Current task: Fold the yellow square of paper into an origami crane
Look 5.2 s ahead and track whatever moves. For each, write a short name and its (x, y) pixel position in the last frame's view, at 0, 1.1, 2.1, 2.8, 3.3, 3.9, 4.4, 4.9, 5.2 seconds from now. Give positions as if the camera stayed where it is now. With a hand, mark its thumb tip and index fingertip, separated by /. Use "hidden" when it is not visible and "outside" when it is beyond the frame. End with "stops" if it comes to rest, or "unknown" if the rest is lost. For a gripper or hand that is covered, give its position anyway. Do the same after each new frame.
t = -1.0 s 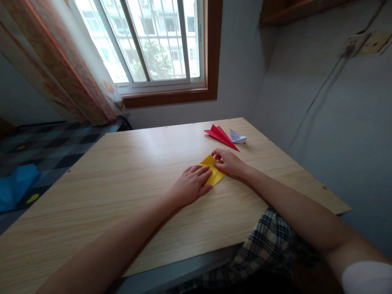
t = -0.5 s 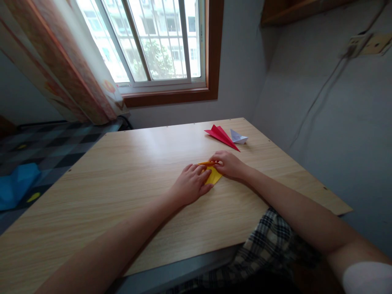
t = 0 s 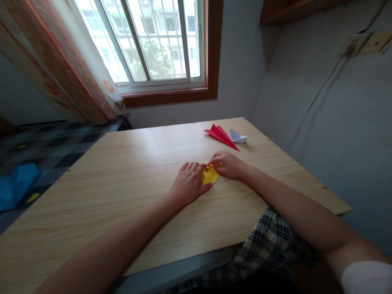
left hand: (211, 183)/(206, 168) (212, 183)/(207, 170) (212, 184)/(209, 167) (211, 183)/(205, 165) (212, 183)/(206, 163) (212, 183)/(204, 161) (209, 178)/(204, 159) (202, 170)/(203, 163) (203, 173)/(203, 170)
right hand: (216, 166)/(206, 167) (215, 168)/(212, 171) (215, 169)/(212, 172) (216, 164)/(211, 166) (213, 166)/(209, 162) (212, 155)/(217, 164) (214, 164)/(217, 165) stops

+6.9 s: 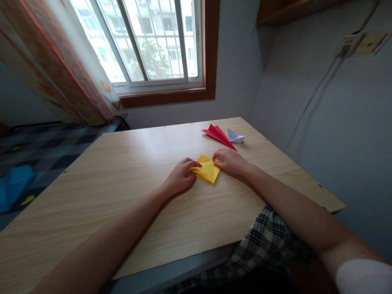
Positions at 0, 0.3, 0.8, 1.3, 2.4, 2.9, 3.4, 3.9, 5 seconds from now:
left hand: (192, 173)/(201, 169) (193, 173)/(201, 169) (189, 171)/(197, 166) (188, 169)/(195, 165) (186, 160)/(192, 157) (191, 160)/(197, 158) (192, 160)/(200, 160) (196, 163)/(201, 163) (200, 174)/(200, 173)
right hand: (215, 163)/(213, 162) (214, 161)/(213, 163) (214, 160)/(209, 163) (207, 165)/(209, 165) (216, 158)/(217, 163) (217, 159)/(215, 163) (215, 161)/(215, 165) stops

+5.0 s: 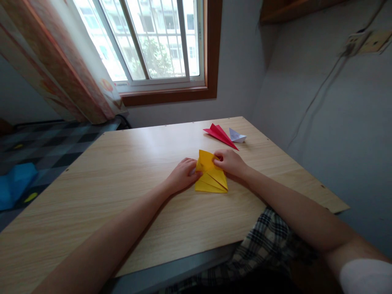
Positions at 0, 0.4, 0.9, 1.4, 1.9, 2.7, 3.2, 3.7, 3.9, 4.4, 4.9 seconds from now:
left hand: (201, 173)/(201, 172) (196, 169)/(199, 170) (200, 172)/(204, 174) (199, 167)/(199, 173) (196, 168)/(197, 170) (197, 167)/(200, 165) (197, 167)/(200, 164) (198, 167)/(201, 162) (197, 167)/(200, 161) (197, 169)/(196, 148) (199, 169)/(199, 167)
right hand: (215, 161)/(216, 164) (211, 163)/(210, 163) (206, 164)/(204, 166) (214, 147)/(210, 152) (219, 167)/(214, 169) (212, 167)/(211, 170) (210, 166)/(211, 169) (206, 167)/(211, 169) (205, 169)/(211, 168) (206, 172)/(210, 163) (206, 171)/(208, 166)

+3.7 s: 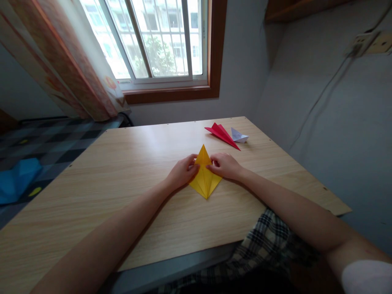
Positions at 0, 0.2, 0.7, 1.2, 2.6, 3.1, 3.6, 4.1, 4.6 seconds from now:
yellow origami paper: (205, 173) (205, 173) (204, 174) (205, 175) (208, 180) (209, 181) (207, 175) (206, 170) (202, 166)
left hand: (199, 166)/(202, 161) (199, 166)/(202, 160) (198, 168)/(198, 147) (200, 168)/(201, 166) (205, 174)/(212, 170) (205, 174)/(210, 170) (203, 172)/(205, 165) (205, 175)/(201, 162) (199, 166)/(196, 161)
right hand: (208, 166)/(213, 168) (207, 168)/(212, 167) (208, 171)/(211, 162) (207, 171)/(209, 166) (209, 164)/(204, 160) (211, 161)/(208, 154) (207, 174)/(204, 159) (211, 188)/(200, 161) (211, 186)/(203, 170)

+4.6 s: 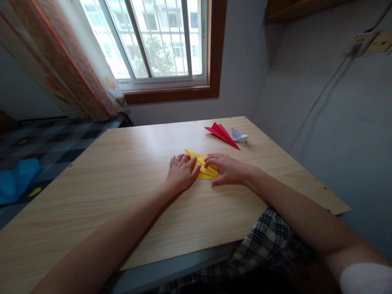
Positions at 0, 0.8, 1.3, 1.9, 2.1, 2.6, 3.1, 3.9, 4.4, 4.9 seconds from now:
yellow origami paper: (203, 166) (202, 162) (204, 160) (206, 146) (203, 150) (204, 158) (207, 166) stops
left hand: (199, 166)/(196, 161) (191, 164)/(195, 158) (194, 159)/(194, 162) (193, 152)/(186, 142) (197, 155)/(196, 150) (197, 157)/(197, 151) (201, 168)/(205, 158) (211, 182)/(207, 164) (209, 181)/(206, 159) (209, 181)/(209, 166)
right hand: (211, 186)/(204, 170) (215, 166)/(208, 165) (213, 165)/(205, 159) (211, 151)/(212, 149) (208, 157)/(208, 154) (210, 157)/(210, 154) (213, 163)/(210, 151) (213, 161)/(213, 159) (212, 167)/(212, 160) (211, 173)/(210, 166)

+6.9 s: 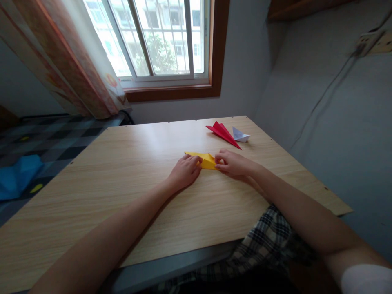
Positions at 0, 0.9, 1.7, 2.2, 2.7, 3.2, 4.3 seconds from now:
left hand: (199, 166)/(202, 164) (200, 167)/(204, 166) (205, 172)/(205, 164) (208, 176)/(212, 169) (209, 177)/(215, 172) (208, 177)/(214, 173) (207, 175)/(209, 164)
right hand: (215, 167)/(217, 167) (217, 167)/(211, 167) (213, 167)/(207, 168) (214, 162)/(213, 156) (214, 163)/(213, 157) (218, 162)/(212, 155) (217, 164)/(211, 165)

